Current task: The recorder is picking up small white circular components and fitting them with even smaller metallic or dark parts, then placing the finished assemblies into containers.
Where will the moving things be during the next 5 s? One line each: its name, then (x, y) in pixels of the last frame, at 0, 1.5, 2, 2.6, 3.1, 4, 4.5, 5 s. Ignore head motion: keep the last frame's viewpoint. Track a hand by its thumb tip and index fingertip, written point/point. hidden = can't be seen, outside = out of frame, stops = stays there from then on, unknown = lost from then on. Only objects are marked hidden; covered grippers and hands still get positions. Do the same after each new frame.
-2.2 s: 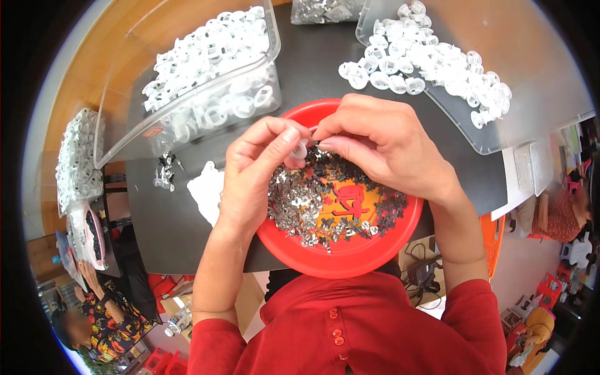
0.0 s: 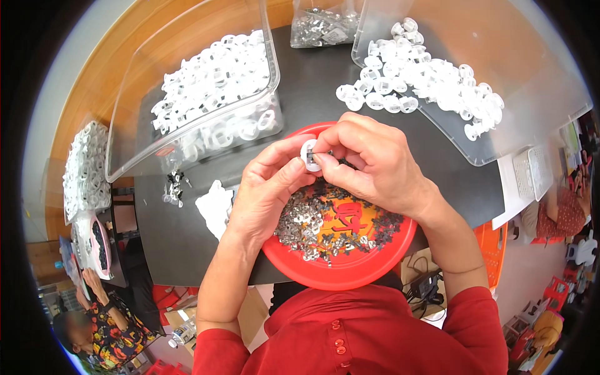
white round plastic cap: (309, 155) (299, 152) (298, 151) (298, 149) (309, 151) hidden hidden hidden
left hand: (302, 159)/(308, 137) (296, 162)/(297, 145) (295, 159)/(297, 142) (296, 158)/(297, 142) (304, 163)/(309, 146) (294, 141)/(317, 128) (287, 145)/(318, 141) (281, 148)/(310, 143)
right hand: (323, 163)/(331, 154) (312, 165)/(317, 154) (310, 165)/(313, 154) (309, 164)/(314, 153) (318, 167)/(317, 154) (150, 60)/(154, 64) (383, 51)/(381, 51) (365, 101)/(369, 101)

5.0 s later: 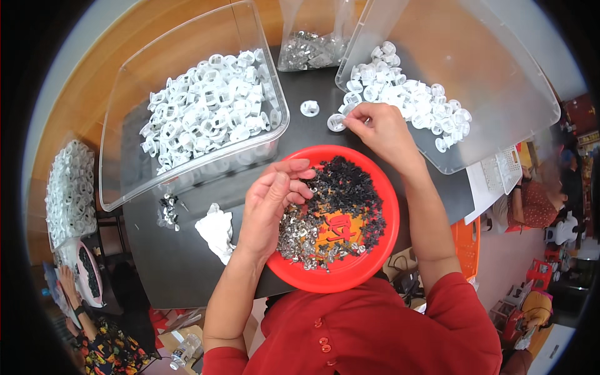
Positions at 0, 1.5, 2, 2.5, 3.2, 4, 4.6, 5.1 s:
white round plastic cap: (337, 122) (318, 109) (322, 110) (312, 110) (308, 173) (294, 166) stops
right hand: (348, 122)/(351, 121) (331, 115)/(332, 117) (331, 115)/(331, 118) (332, 115)/(333, 119) (324, 170)/(322, 174) (321, 210)/(314, 206) (323, 210)/(321, 206) (323, 209)/(321, 206)

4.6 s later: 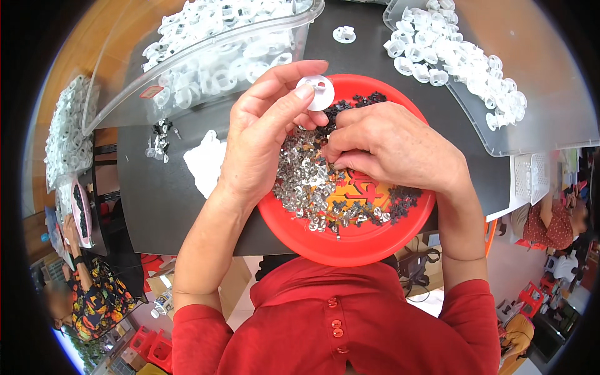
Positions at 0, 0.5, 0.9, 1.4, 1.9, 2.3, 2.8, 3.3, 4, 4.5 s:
white round plastic cap: (315, 93) (318, 95) (320, 96) (320, 105) (315, 118) (309, 114) (322, 102) (322, 97) stops
small silver metal clip: hidden hidden hidden (354, 126) (348, 104) (328, 92) (337, 76) (327, 95) (323, 94) (322, 94)
left hand: (306, 89)/(318, 68) (308, 89)/(320, 71) (310, 91)/(321, 73) (322, 103)/(329, 85) (334, 119)/(331, 110) (325, 105)/(324, 98) (329, 114)/(321, 78) (330, 118)/(313, 79) (328, 113)/(310, 74) (316, 100)/(321, 69)
right hand: (347, 159)/(345, 154) (348, 157)/(345, 153) (347, 163)/(346, 158) (366, 131)/(359, 126) (353, 108)/(348, 113) (349, 99)/(348, 95) (347, 93)/(355, 87) (344, 104)/(351, 90) (347, 84)/(349, 82) (341, 91)/(340, 97)

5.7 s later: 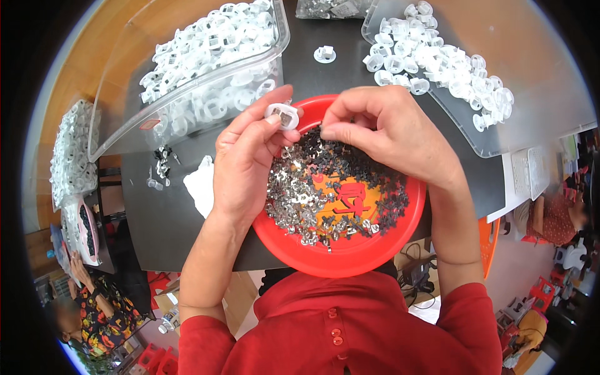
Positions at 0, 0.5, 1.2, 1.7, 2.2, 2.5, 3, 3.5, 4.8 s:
white round plastic cap: (282, 116) (286, 116) (293, 123) (294, 137) (287, 135) (302, 133) (311, 119) (309, 121) (298, 119)
small black insert: hidden hidden hidden (319, 132) (310, 127) (311, 119) (314, 116) (308, 121) (298, 121)
left hand: (274, 118)/(286, 92) (278, 117)/(291, 95) (290, 121)/(300, 104) (312, 136)/(314, 129) (302, 129)/(306, 129) (299, 124)/(310, 117) (297, 123)/(309, 102) (301, 127)/(307, 105) (294, 125)/(302, 104)
right hand: (335, 126)/(334, 123) (337, 160)/(342, 159) (348, 182)/(348, 171) (333, 140)/(336, 126) (326, 135)/(332, 126) (329, 124)/(335, 115) (330, 122)/(340, 112) (326, 132)/(335, 120) (314, 127)/(315, 119)

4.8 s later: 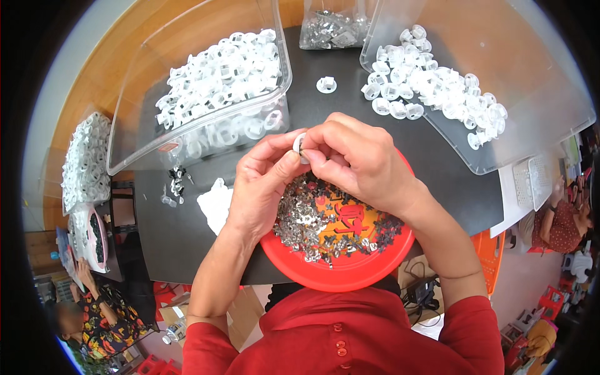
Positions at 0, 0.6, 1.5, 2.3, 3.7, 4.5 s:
white round plastic cap: (301, 147) (317, 150) hidden hidden hidden hidden
white round plastic cap: (326, 85) (326, 85) (326, 85) (334, 88) (291, 143) (295, 147)
left hand: (297, 153)/(305, 133) (307, 153)/(318, 130) (296, 137)/(329, 138) (290, 143)/(312, 135) (278, 141)/(287, 115) (279, 142)/(294, 122)
right hand: (315, 154)/(315, 147) (327, 160)/(333, 149) (353, 51)/(350, 47) (341, 91)/(334, 80) (334, 160)/(332, 155) (341, 168)/(342, 167)

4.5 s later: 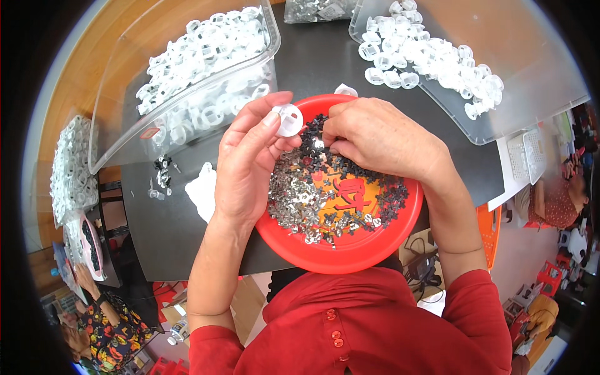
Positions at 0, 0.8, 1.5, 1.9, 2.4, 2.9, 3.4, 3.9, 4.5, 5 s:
white round plastic cap: (288, 120) (291, 120) (299, 134) (300, 141) (298, 143) (295, 143) (294, 148) (292, 154) (302, 119) (298, 115)
small black insert: hidden hidden (316, 117) (304, 119) (304, 120) (299, 120) (299, 122) (302, 130) (305, 107) (298, 116)
left hand: (270, 115)/(284, 95) (276, 116)/(289, 99) (291, 123)/(300, 112) (298, 125)/(303, 120) (292, 122)/(303, 121) (288, 121)/(301, 121) (288, 121)/(299, 125) (291, 126)/(301, 136) (285, 120)/(300, 99) (293, 125)/(292, 96)
right hand: (338, 142)/(338, 141) (339, 156)/(336, 153) (327, 117)/(327, 111) (317, 116)/(314, 112) (318, 114)/(316, 108) (313, 124)/(313, 112) (316, 124)/(315, 114) (318, 129)/(316, 119) (321, 112)/(327, 101) (314, 120)/(322, 110)

